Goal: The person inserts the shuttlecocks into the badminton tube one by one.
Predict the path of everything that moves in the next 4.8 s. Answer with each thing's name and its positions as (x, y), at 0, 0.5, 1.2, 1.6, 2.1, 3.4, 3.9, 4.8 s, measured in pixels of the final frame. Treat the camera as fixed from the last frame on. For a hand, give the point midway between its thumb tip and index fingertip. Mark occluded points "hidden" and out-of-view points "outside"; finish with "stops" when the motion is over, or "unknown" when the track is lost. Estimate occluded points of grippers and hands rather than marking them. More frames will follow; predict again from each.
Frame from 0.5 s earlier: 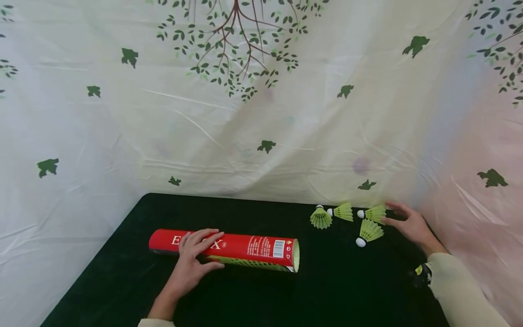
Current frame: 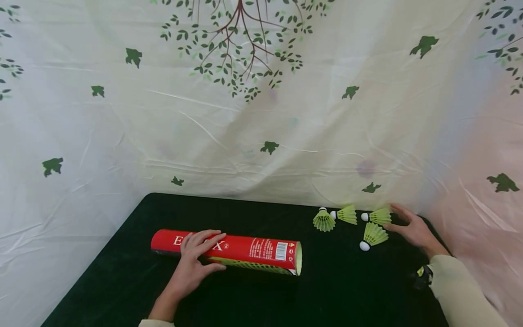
yellow-green shuttlecock: (378, 216) (375, 218) (383, 216) (381, 221) (346, 241) (304, 260) (300, 258) (298, 258)
right hand: (387, 213) (382, 216) (392, 212) (391, 218) (357, 235) (312, 253) (304, 253) (302, 253)

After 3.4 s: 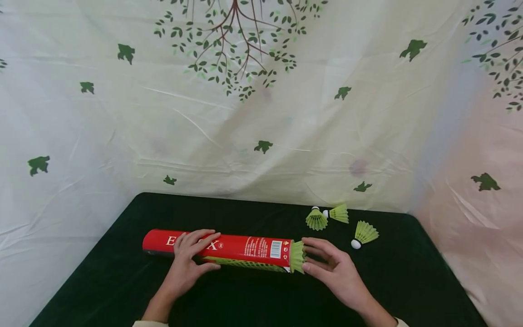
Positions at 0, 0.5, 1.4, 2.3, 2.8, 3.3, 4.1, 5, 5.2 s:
right hand: (304, 251) (297, 250) (295, 251) (313, 241) (369, 215) (369, 225) (368, 235) (371, 238) (371, 239)

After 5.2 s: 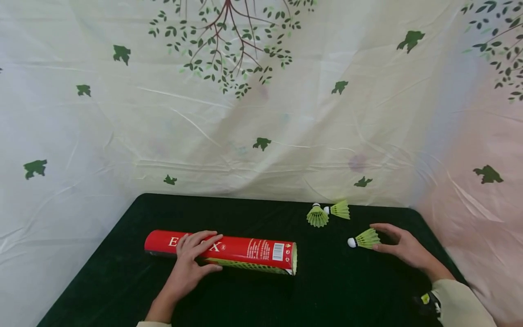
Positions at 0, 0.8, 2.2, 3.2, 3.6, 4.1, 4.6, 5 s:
yellow-green shuttlecock: (365, 239) (350, 237) (297, 251) (290, 247) (290, 248) (291, 252) hidden hidden
right hand: (372, 234) (360, 232) (305, 242) (294, 242) (296, 242) (295, 245) (291, 243) (298, 238)

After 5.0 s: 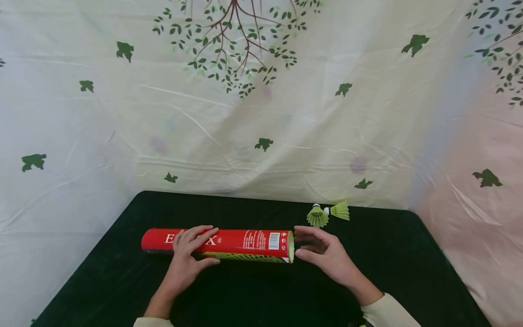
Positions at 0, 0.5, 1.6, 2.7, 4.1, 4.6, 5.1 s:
yellow-green shuttlecock: (339, 211) (339, 211) (339, 213) (337, 214) (323, 239) (300, 250) (293, 250)
right hand: (299, 237) (339, 215) (345, 209) (345, 209) (335, 231) (310, 241) (302, 241)

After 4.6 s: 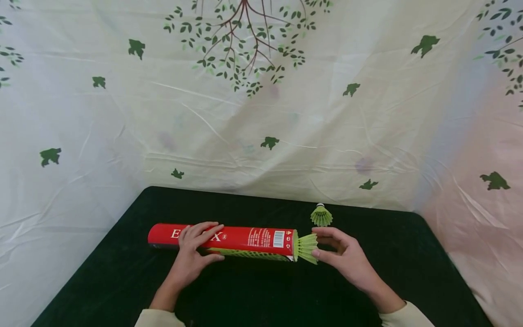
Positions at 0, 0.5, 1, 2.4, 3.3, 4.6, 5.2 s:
right hand: (315, 240) (307, 240) (299, 240) (296, 238) (325, 224) (335, 217) (341, 215)

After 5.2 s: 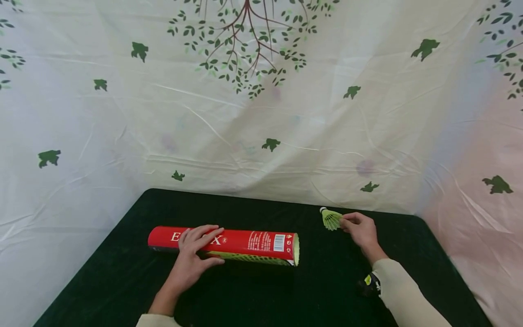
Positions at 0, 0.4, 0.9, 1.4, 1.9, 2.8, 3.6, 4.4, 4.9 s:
yellow-green shuttlecock: (331, 218) (335, 222) (330, 236) (309, 254) (302, 250) (300, 248) (294, 245) stops
right hand: (342, 218) (348, 220) (344, 233) (321, 245) (308, 238) (307, 242) (296, 239) stops

